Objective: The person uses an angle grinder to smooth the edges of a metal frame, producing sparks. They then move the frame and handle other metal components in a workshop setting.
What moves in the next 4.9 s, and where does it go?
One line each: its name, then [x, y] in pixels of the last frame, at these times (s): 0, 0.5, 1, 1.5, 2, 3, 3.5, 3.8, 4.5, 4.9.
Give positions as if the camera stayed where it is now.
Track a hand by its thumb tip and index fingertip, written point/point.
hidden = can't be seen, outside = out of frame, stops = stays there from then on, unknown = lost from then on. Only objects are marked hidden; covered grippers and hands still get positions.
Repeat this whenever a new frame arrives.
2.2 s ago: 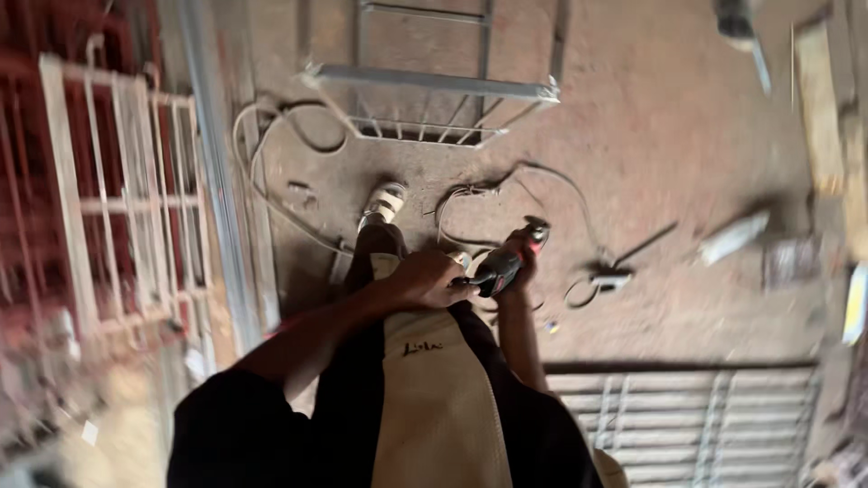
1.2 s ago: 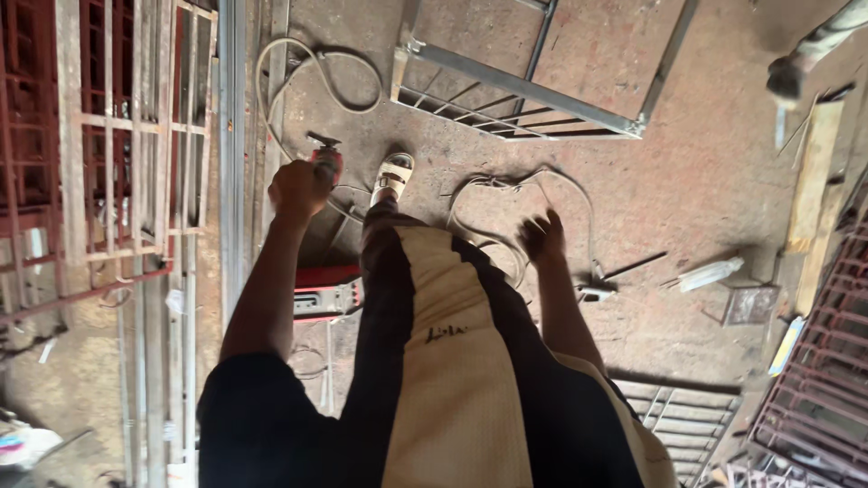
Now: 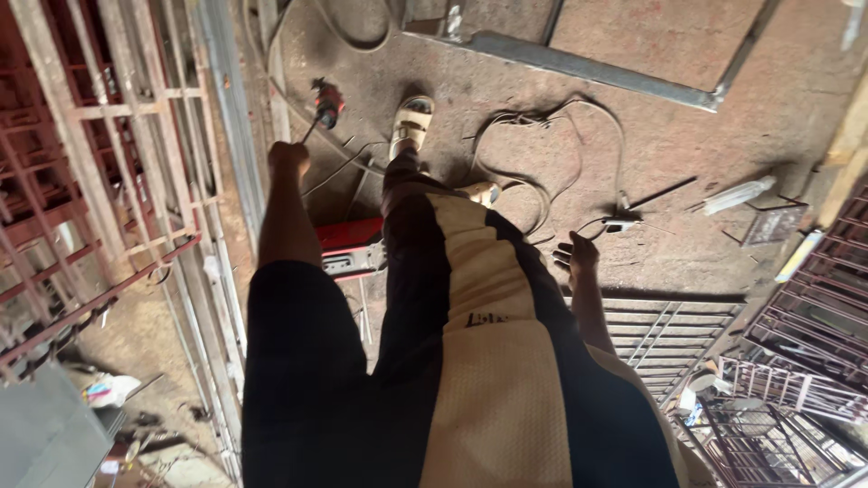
red and black angle grinder: [327, 104] [331, 106] [349, 121] [364, 125] [364, 125] [364, 125] [364, 125] [364, 125] [364, 125] hidden
left hand: [297, 142]/[292, 154] [328, 156]/[324, 169] [370, 181]/[365, 189] [403, 215]/[397, 219] [491, 192]/[485, 189] outside outside outside unknown
right hand: [573, 228]/[569, 229] [567, 219]/[563, 219] [565, 228]/[564, 228] [607, 262]/[601, 258] [656, 260]/[647, 253] [830, 176]/[802, 185] outside outside outside outside

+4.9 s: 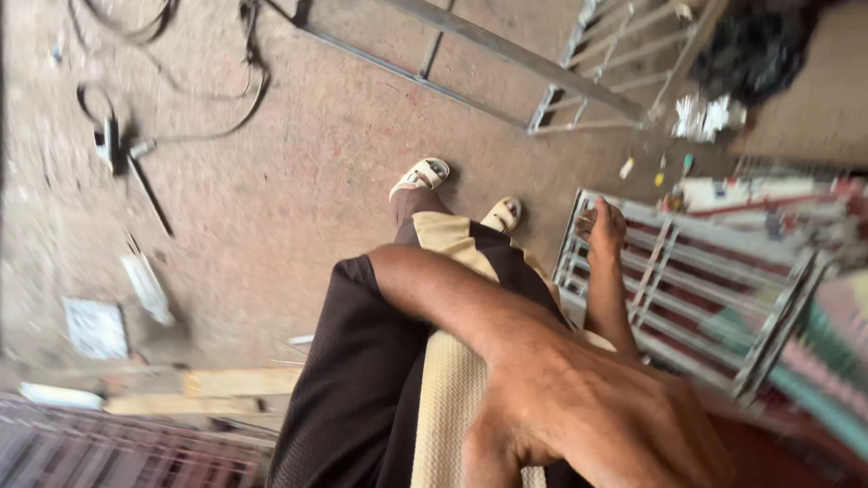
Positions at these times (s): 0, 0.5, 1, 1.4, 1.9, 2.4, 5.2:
grey welded metal rack frame: [481, 41] [481, 41] [481, 41] [481, 41] outside outside [470, 57]
left hand: outside outside [355, 196]/[362, 213] [249, 177]/[261, 200] [298, 22]/[298, 39] outside outside
right hand: [600, 199]/[596, 203] [585, 158]/[581, 155] [553, 138]/[551, 138] [480, 61]/[521, 12] [480, 57]/[500, 36] [478, 69]/[498, 50] [464, 83]/[480, 79]

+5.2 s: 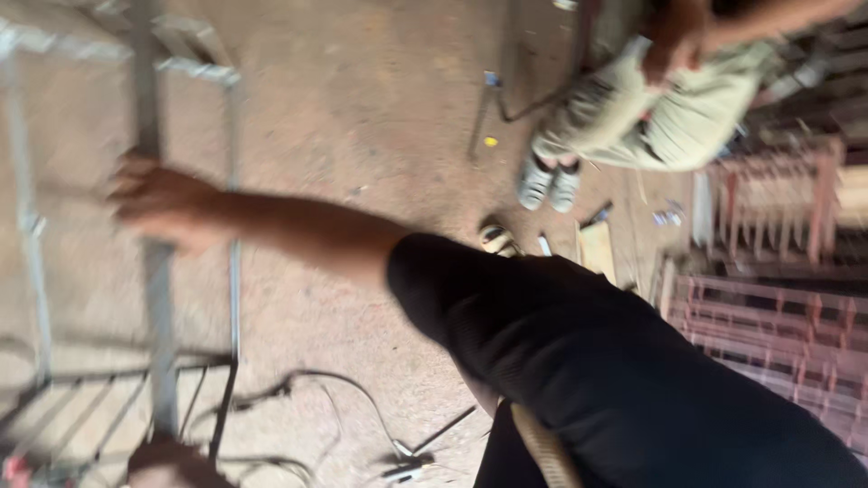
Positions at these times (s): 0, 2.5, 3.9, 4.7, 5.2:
grey welded metal rack frame: [129, 230] [304, 347] [364, 357] [438, 322] [452, 271]
left hand: [136, 435]/[119, 456] [253, 426]/[220, 466] [345, 414]/[324, 437] [463, 338]/[436, 357] [518, 311]/[503, 316]
right hand: [156, 235]/[133, 222] [254, 321]/[221, 306] [357, 313]/[333, 281] unknown

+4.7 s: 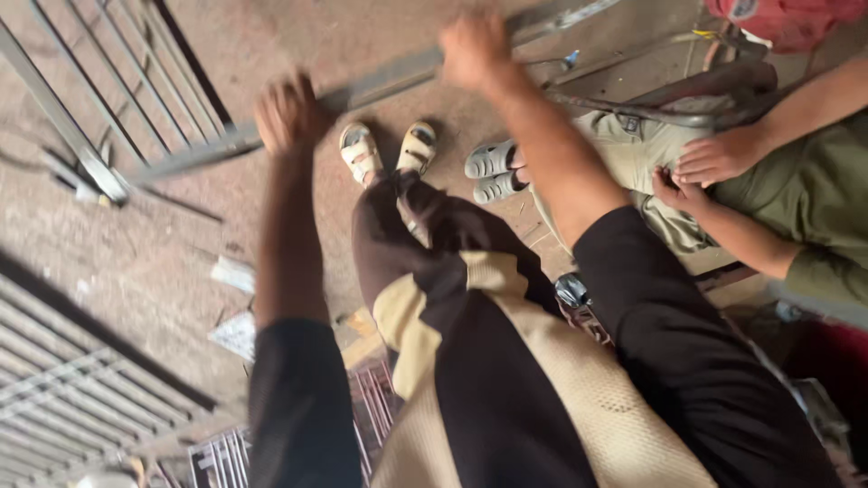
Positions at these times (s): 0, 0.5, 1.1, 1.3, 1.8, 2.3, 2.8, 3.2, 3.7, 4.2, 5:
grey welded metal rack frame: [346, 54] [392, 80] [379, 82] [363, 59] [365, 65] [385, 55] [361, 55] [379, 65] [362, 71] [366, 54] [366, 53]
left hand: [342, 100]/[299, 74] [381, 181]/[366, 169] [385, 168]/[378, 167] [387, 170]/[379, 168] [386, 174]/[371, 164] [390, 175]/[365, 162] [389, 177]/[365, 169] [390, 181]/[368, 165] [390, 180]/[367, 166] [392, 176]/[369, 167] [395, 175]/[375, 170]

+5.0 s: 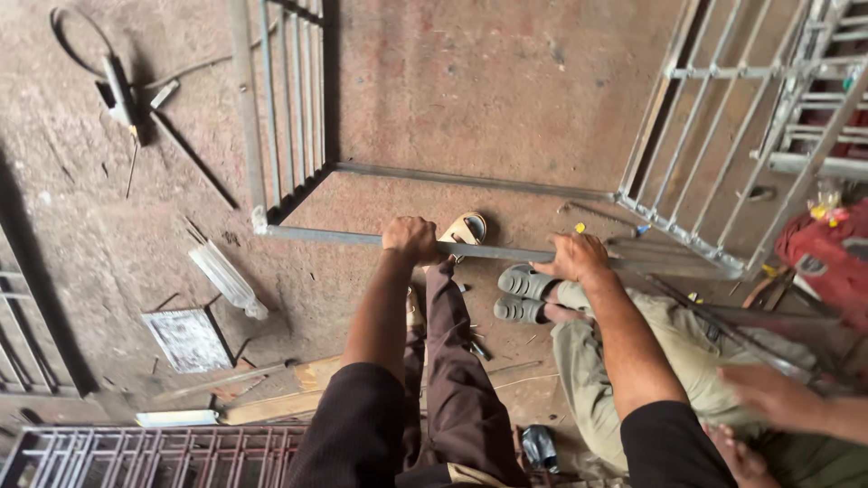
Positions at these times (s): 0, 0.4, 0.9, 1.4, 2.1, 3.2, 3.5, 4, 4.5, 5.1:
grey welded metal rack frame: [481, 129] [478, 124] [493, 132] [516, 176] [497, 144] [479, 130] [476, 140] [482, 150] [478, 161] [470, 148]
left hand: [448, 256]/[427, 240] [449, 252]/[427, 242] [442, 254]/[424, 239] [413, 255]/[396, 236] [414, 249]/[396, 224] [440, 253]/[417, 235] [438, 255]/[418, 236] [432, 247]/[425, 239] stops
right hand: [533, 268]/[549, 238] [533, 270]/[549, 242] [533, 268]/[550, 240] [522, 231]/[528, 234] [515, 250]/[526, 236] [531, 269]/[548, 238] [534, 268]/[549, 235] [535, 264]/[548, 234] stops

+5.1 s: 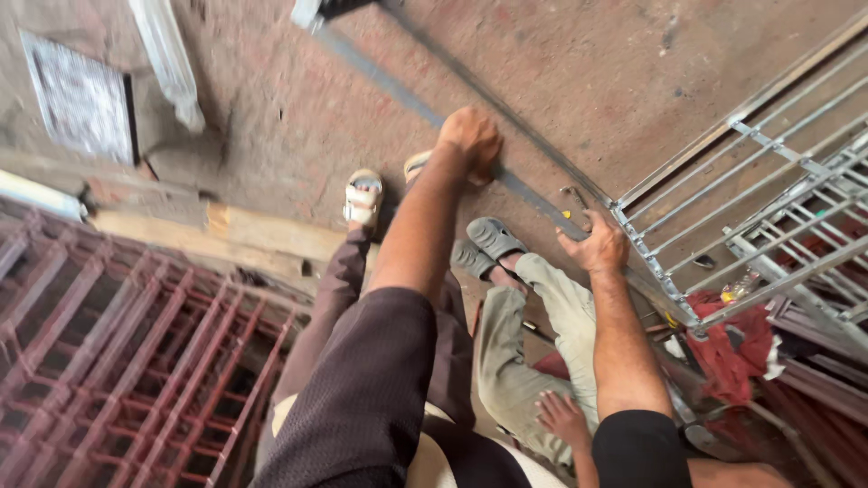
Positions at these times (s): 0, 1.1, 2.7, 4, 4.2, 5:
grey welded metal rack frame: [570, 88] [613, 63] outside [764, 60] [728, 96] outside
left hand: [479, 169]/[478, 156] [472, 181]/[462, 164] unknown
right hand: [556, 233]/[582, 214] [552, 244]/[568, 240] [788, 48]/[767, 64] [631, 246]/[623, 288] [646, 261]/[632, 302] outside

